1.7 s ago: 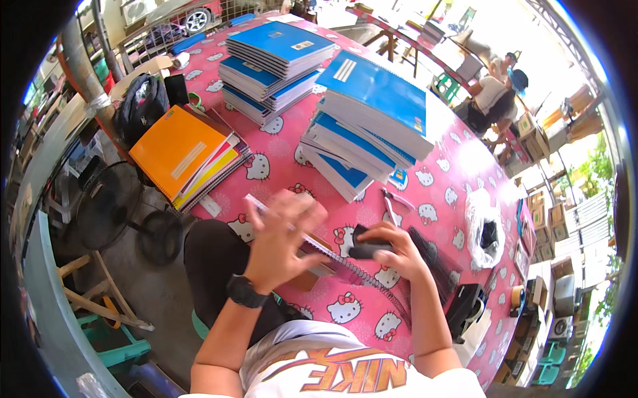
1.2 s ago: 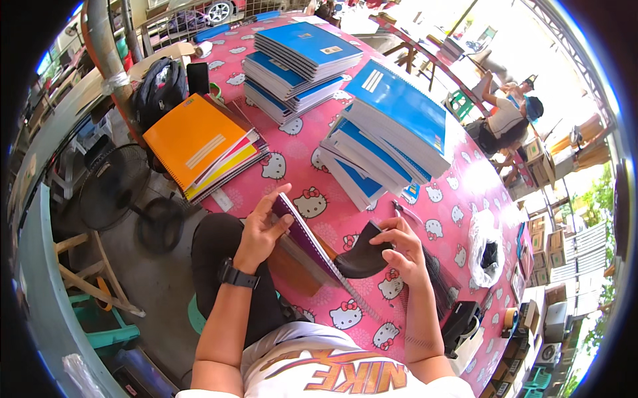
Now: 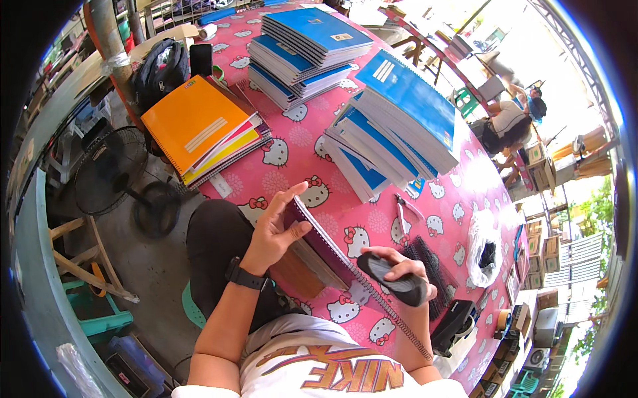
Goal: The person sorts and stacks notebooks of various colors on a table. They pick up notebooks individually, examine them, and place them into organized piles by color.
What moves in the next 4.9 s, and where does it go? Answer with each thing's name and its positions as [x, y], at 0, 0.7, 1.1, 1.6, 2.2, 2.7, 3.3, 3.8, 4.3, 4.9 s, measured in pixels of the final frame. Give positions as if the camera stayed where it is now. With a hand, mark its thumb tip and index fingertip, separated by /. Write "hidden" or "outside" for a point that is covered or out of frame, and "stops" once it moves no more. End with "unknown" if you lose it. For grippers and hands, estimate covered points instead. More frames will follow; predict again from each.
maroon notebook: [325, 249] [327, 249] [324, 246] [336, 257] [365, 277] [364, 287] [372, 226] [199, 118] stops
black rubber pad: [393, 278] [369, 241] [352, 217] [342, 208] [341, 226] [340, 238] stops
black spiral coil: [371, 289] [362, 277] [347, 265] [355, 264] [366, 254] [370, 269] hidden hidden hidden hidden
left hand: [313, 228]/[304, 183] [305, 223]/[304, 188] [305, 218]/[300, 184] [301, 216]/[301, 191] [351, 242]/[354, 233] [354, 266]/[355, 259] [307, 215]/[296, 177] [178, 129]/[150, 125] [305, 168]/[303, 147] [285, 157]/[284, 148]
right hand: [433, 293]/[385, 277] [374, 263]/[357, 237] [362, 235]/[351, 218] [355, 223]/[338, 203] [359, 256]/[370, 236] [361, 272]/[374, 260] [497, 213]/[464, 199] [401, 206]/[405, 194] [383, 106]/[390, 97] [388, 108]/[392, 99]

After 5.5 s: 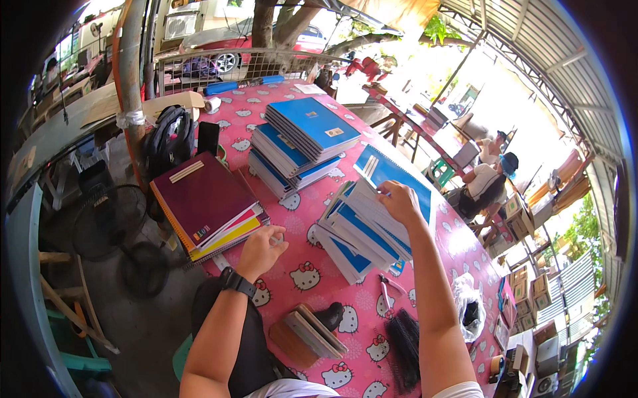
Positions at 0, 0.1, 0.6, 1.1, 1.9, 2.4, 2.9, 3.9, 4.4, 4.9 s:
light blue notebook: [397, 179] [398, 178] [399, 176] [401, 177] [405, 176] [327, 324] [344, 317] [350, 335] [318, 331] [323, 328]
left hand: [286, 245]/[282, 231] [287, 245]/[282, 231] [287, 246]/[281, 230] [288, 245]/[283, 230] [305, 264]/[303, 243] [296, 287]/[303, 280] [303, 290]/[301, 279] [318, 293]/[320, 278] [286, 299]/[289, 273] [298, 287]/[297, 270]
right hand: [378, 196]/[378, 190] [382, 194]/[380, 188] [367, 204]/[374, 190] [372, 193]/[376, 185] [410, 183]/[422, 162] [328, 377]/[317, 363] [377, 348]/[379, 322] [349, 363]/[353, 355] [329, 365]/[336, 352] [332, 363]/[343, 344]

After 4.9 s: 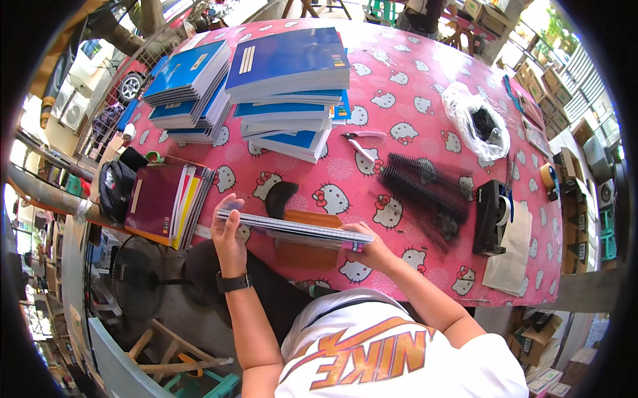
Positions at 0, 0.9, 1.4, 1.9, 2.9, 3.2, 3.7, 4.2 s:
light blue notebook: [296, 229] [281, 226] [281, 223] [284, 226] stops
black rubber pad: [280, 197] [280, 197] [280, 197] [280, 197] [280, 197] [280, 197] [361, 218] [366, 212]
black spiral coil: hidden [425, 226] [401, 229] [390, 237] [396, 255] [399, 255] [396, 251] [401, 263]
left hand: [234, 210]/[230, 195] [375, 236]/[359, 224] [351, 241]/[359, 231] [352, 250]/[357, 244] [361, 261]/[359, 251] [362, 267]/[363, 250] [363, 254]/[360, 240] [356, 251]/[354, 243]
right hand: [346, 254]/[341, 229] [420, 198]/[412, 183] [397, 233]/[380, 219] [384, 243]/[377, 235] [374, 254]/[360, 229] [329, 205]/[317, 193] [364, 210]/[363, 207] [359, 230]/[365, 201]

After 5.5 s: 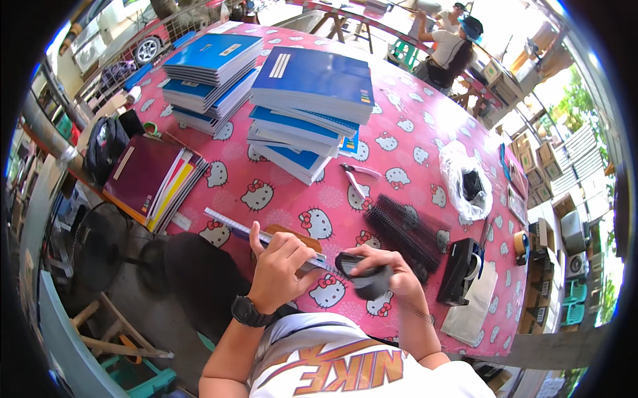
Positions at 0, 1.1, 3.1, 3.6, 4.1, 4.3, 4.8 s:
light blue notebook: [261, 239] [265, 241] [280, 243] [284, 242] [308, 259] [305, 265] [297, 241]
black rubber pad: [365, 276] [338, 235] [271, 213] [272, 199] [295, 216] stops
black spiral coil: [374, 289] [343, 271] [296, 245] [293, 241] [310, 238] [309, 247] hidden
left hand: [320, 270]/[311, 258] [310, 260]/[294, 221] [234, 212]/[230, 192] [233, 214]/[229, 192] [284, 231]/[281, 221] [300, 242]/[295, 232] [262, 220]/[254, 208]
right hand: [387, 278]/[355, 269] [374, 245]/[335, 233] [282, 209]/[273, 197] [272, 211]/[273, 194] [290, 237]/[294, 216] [295, 251]/[307, 234] [298, 226]/[311, 163]

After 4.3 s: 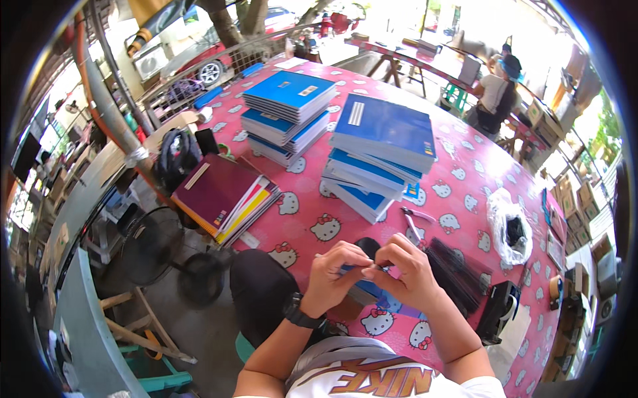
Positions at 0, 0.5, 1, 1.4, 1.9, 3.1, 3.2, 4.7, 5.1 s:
light blue notebook: [371, 289] [361, 268] [208, 195] stops
left hand: [368, 270]/[366, 260] [338, 248]/[331, 237] [207, 229]/[197, 230] [210, 224]/[199, 223] stops
right hand: [367, 275]/[377, 262] [373, 255]/[388, 205] [393, 216]/[393, 205] [365, 165]/[364, 155] [377, 150]/[379, 139] [344, 142]/[332, 124] [344, 144]/[334, 132] [346, 135]/[337, 132] [345, 137]/[339, 130]

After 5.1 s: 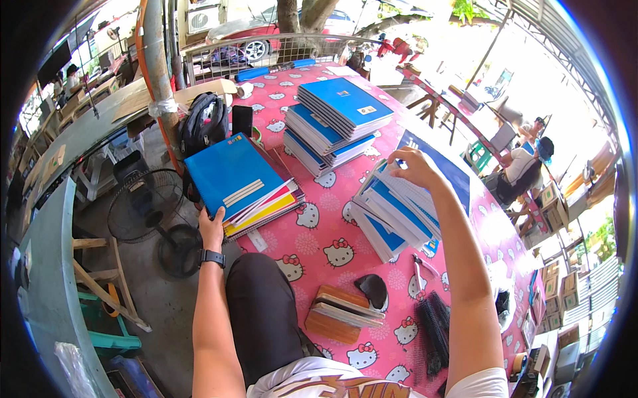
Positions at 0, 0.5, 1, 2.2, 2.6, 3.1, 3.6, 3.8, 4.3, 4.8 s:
dark blue notebook: [440, 171] [441, 170] [437, 161] [386, 322] [358, 302] [354, 301] [355, 299] [363, 299] [375, 303] [375, 306]
left hand: [221, 207]/[212, 203] [222, 206]/[212, 201] [217, 203]/[201, 197] [342, 309]/[344, 299] [323, 272]/[323, 255] [307, 242]/[313, 233] [390, 347]/[392, 330] [394, 341]/[397, 328] [387, 336]/[395, 334] [389, 342]/[397, 337]
right hand: [393, 172]/[389, 163] [393, 173]/[391, 159] [435, 143]/[432, 131] [390, 329]/[397, 314] [369, 330]/[370, 323] [404, 323]/[412, 320] [425, 341]/[427, 319] [413, 345]/[413, 330] [401, 348]/[403, 336] [397, 348]/[405, 323]

